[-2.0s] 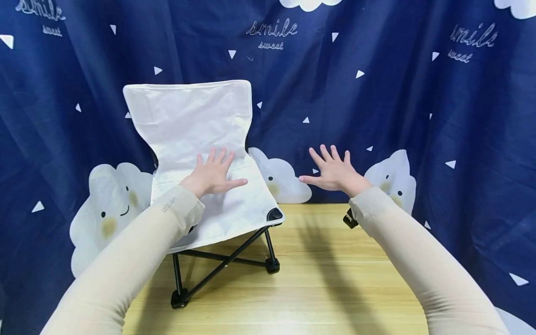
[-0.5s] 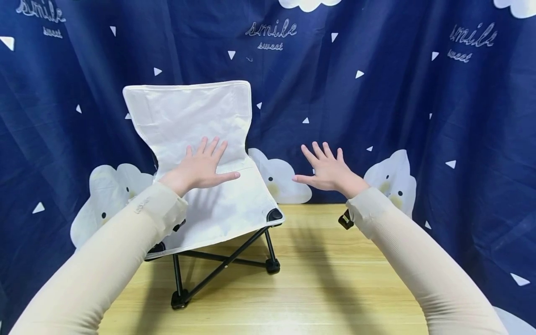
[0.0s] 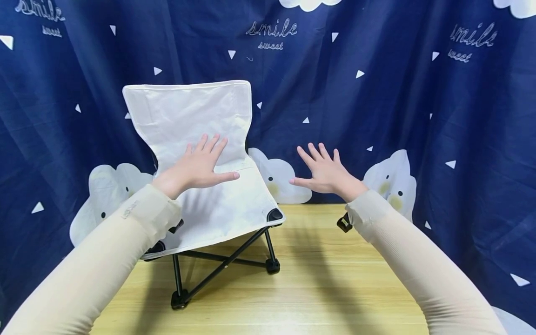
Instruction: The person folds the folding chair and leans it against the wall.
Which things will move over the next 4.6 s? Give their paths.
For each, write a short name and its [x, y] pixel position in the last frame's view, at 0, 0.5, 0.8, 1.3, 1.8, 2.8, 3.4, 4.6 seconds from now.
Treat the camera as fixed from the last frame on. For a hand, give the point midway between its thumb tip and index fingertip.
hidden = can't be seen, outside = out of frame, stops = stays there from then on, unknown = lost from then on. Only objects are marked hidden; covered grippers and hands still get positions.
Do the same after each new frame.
left hand: [231, 155] [231, 160] [229, 160] [227, 165] [226, 172] [226, 186] [225, 195] [214, 213]

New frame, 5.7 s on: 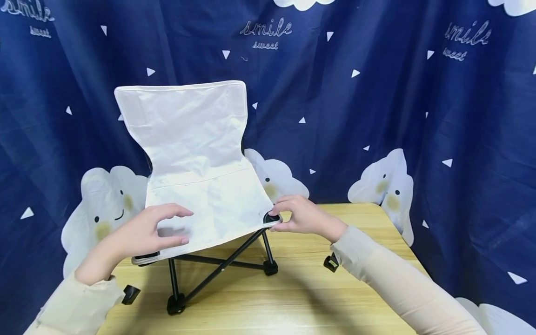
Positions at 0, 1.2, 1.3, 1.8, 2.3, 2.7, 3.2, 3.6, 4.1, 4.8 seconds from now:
left hand: [188, 229] [166, 242] [164, 244] [148, 247] [140, 251] [141, 254] [141, 263] [144, 263] [141, 261] [145, 255]

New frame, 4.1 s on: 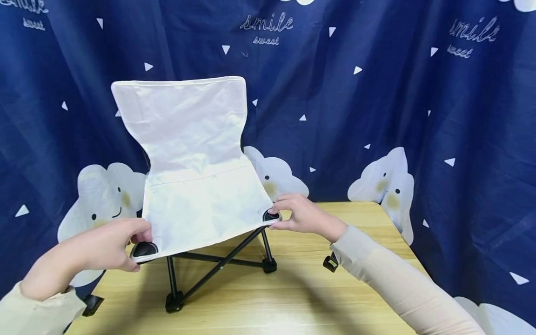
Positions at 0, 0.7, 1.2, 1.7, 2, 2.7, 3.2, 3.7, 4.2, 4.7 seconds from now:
left hand: [138, 260] [142, 254] [149, 249] [157, 245] [162, 241] [171, 235] [172, 234] [171, 237] stops
right hand: [270, 224] [267, 221] [268, 215] [269, 212] [270, 210] [271, 206] stops

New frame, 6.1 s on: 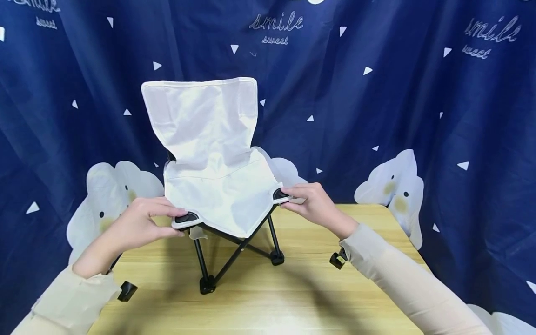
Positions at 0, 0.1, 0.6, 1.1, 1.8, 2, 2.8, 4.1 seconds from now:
white folding chair with black legs: [219, 181] [220, 180] [223, 180] [227, 179] [231, 179] [232, 179] [239, 178] [249, 178]
left hand: [180, 227] [181, 226] [187, 222] [194, 215] [202, 209] [205, 209] [216, 201] [234, 193]
right hand: [280, 199] [280, 199] [280, 196] [280, 193] [280, 190] [280, 190] [281, 187] [281, 185]

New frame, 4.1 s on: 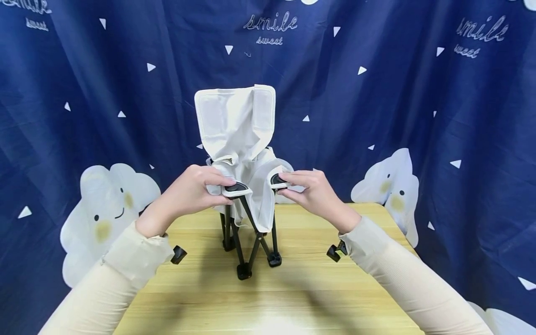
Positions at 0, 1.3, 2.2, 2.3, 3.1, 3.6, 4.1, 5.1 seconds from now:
white folding chair with black legs: [245, 179] [255, 178] [262, 178] [263, 177] [268, 176] stops
left hand: [230, 194] [245, 186] [254, 183] [255, 183] [255, 179] [256, 179] [258, 180] [241, 191]
right hand: [277, 185] [278, 183] [280, 182] [280, 182] [280, 183] [282, 184] [285, 184] [299, 192]

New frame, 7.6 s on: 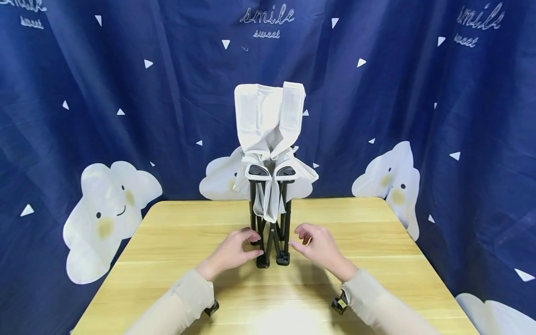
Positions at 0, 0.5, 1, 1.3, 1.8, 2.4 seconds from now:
left hand: [260, 247] [260, 249] [261, 245] [263, 244] [264, 241] [267, 234]

